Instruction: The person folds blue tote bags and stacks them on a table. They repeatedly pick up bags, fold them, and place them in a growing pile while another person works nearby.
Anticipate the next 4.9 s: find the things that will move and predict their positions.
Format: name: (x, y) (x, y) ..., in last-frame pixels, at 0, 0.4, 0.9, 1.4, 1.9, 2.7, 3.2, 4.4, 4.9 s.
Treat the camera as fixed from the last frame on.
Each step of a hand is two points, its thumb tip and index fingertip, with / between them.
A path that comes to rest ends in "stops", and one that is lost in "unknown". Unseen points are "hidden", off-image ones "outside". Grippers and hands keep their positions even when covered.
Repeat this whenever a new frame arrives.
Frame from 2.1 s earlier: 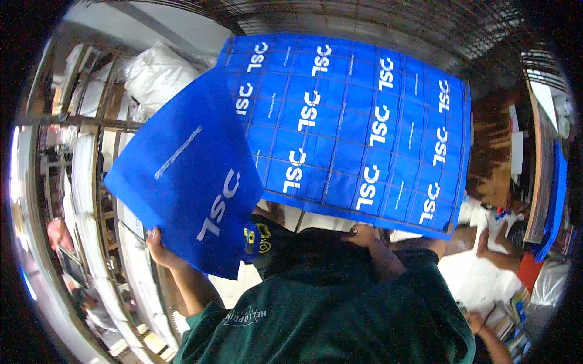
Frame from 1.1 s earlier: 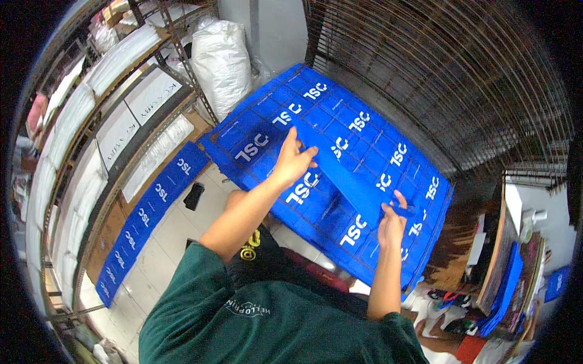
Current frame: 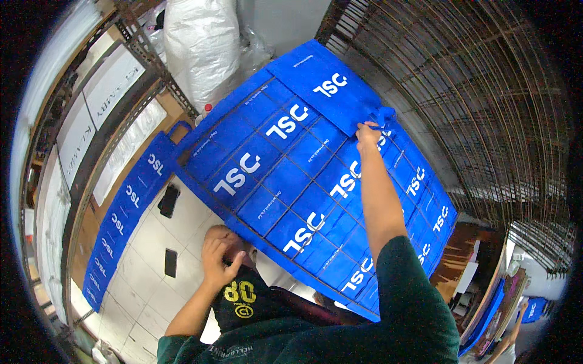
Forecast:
blue printed tote bag: hidden hidden hidden hidden hidden hidden (498, 322) (446, 270) (379, 124)
left hand: (241, 254)/(234, 243) (237, 254)/(230, 244) (237, 251)/(231, 244) (237, 248)/(232, 241) (236, 234)/(232, 231) (229, 267)/(215, 259) (217, 259)/(204, 250) (387, 222)/(388, 206) (245, 261)/(231, 238)
right hand: (358, 125)/(367, 122) (374, 125)/(377, 132) (363, 126)/(373, 130) (375, 196)/(387, 198) (443, 294)/(450, 294) (478, 350)/(474, 340) (483, 331)/(483, 328) (460, 283)/(468, 276) (398, 173)/(401, 170)

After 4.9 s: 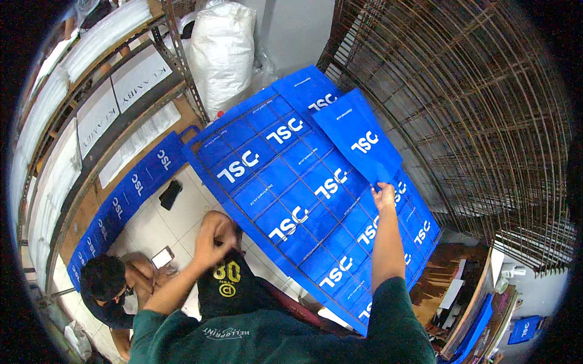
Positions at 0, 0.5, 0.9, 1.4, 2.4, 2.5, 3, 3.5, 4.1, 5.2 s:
blue printed tote bag: hidden hidden hidden hidden hidden hidden hidden hidden (482, 336) (413, 250)
left hand: (233, 237)/(224, 215) (232, 236)/(226, 228) (230, 235)/(225, 226) (229, 234)/(225, 228) (229, 233)/(224, 227) (228, 233)/(223, 227) (222, 228)/(218, 221) (227, 232)/(223, 225) (268, 272)/(261, 262) (364, 232)/(386, 203)
right hand: (379, 184)/(382, 182) (377, 183)/(379, 181) (386, 182)/(391, 189) (385, 185)/(393, 190) (386, 184)/(392, 193) (388, 184)/(392, 195) (408, 245)/(417, 249) (474, 361)/(468, 353) (464, 347)/(465, 345) (433, 285)/(440, 277)

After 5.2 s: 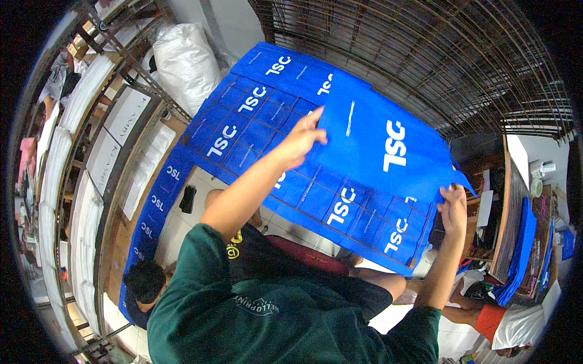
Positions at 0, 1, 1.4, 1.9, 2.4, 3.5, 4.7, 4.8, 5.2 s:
blue printed tote bag: (383, 141) (373, 109) stops
left hand: (326, 142)/(340, 110) (238, 221)/(231, 211) (236, 221)/(229, 211) (234, 221)/(228, 212) (233, 221)/(228, 212) (257, 236)/(253, 217) unknown
right hand: (444, 190)/(450, 179) (407, 149)/(410, 145) (403, 150)/(419, 151) (401, 153)/(419, 155) (401, 150)/(416, 150) (410, 277)/(423, 280) (306, 265)/(311, 257) (304, 266)/(308, 258) (284, 249)/(287, 239)

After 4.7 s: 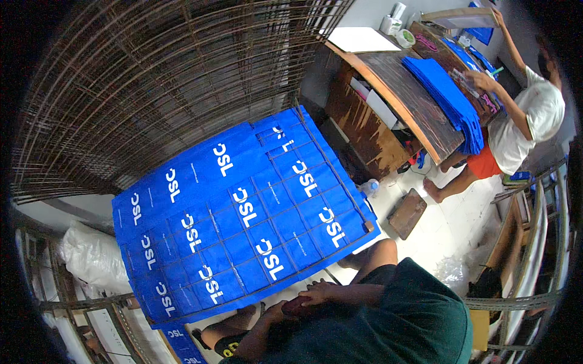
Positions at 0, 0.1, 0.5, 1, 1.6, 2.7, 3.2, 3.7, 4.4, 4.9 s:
blue printed tote bag: hidden hidden (457, 74) (457, 74) (443, 121) (350, 201) (278, 130) (275, 139) stops
right hand: (303, 308)/(302, 297) (302, 311)/(301, 301) (277, 318)/(273, 307) (397, 214)/(395, 209) (462, 155)/(461, 155) (413, 184)/(407, 152) (336, 133)/(337, 125) (324, 134)/(325, 129) stops

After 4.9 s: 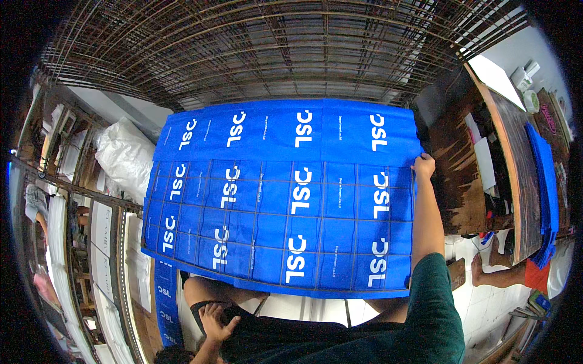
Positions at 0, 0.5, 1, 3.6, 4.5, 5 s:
right hand: (419, 157)/(424, 154) (423, 169)/(430, 162) (369, 311)/(381, 294) unknown

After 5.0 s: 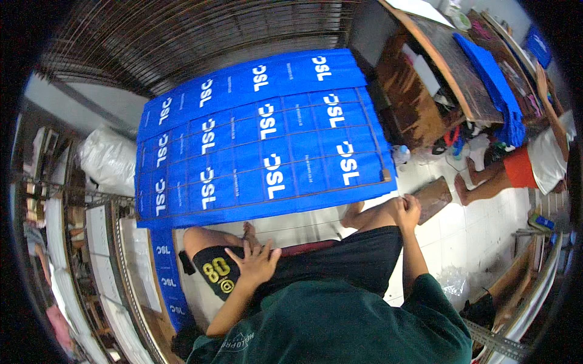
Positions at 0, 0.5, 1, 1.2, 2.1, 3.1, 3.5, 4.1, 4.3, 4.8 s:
blue printed tote bag: hidden hidden hidden (510, 61) (495, 63) (309, 67) (120, 50) (145, 178) (132, 156) (159, 156)
left hand: (281, 252)/(269, 241) (295, 258)/(302, 249) (297, 243)/(300, 234) (301, 250)/(299, 239) (348, 224)/(346, 210) outside unknown
right hand: (397, 200)/(403, 197) (407, 191)/(410, 191) (530, 112)/(515, 105) (526, 105)/(510, 104) (513, 92)/(514, 84) (394, 176)/(414, 137) (275, 109)/(226, 124) (234, 114)/(232, 113) (216, 106)/(214, 105) (223, 128)/(230, 117)

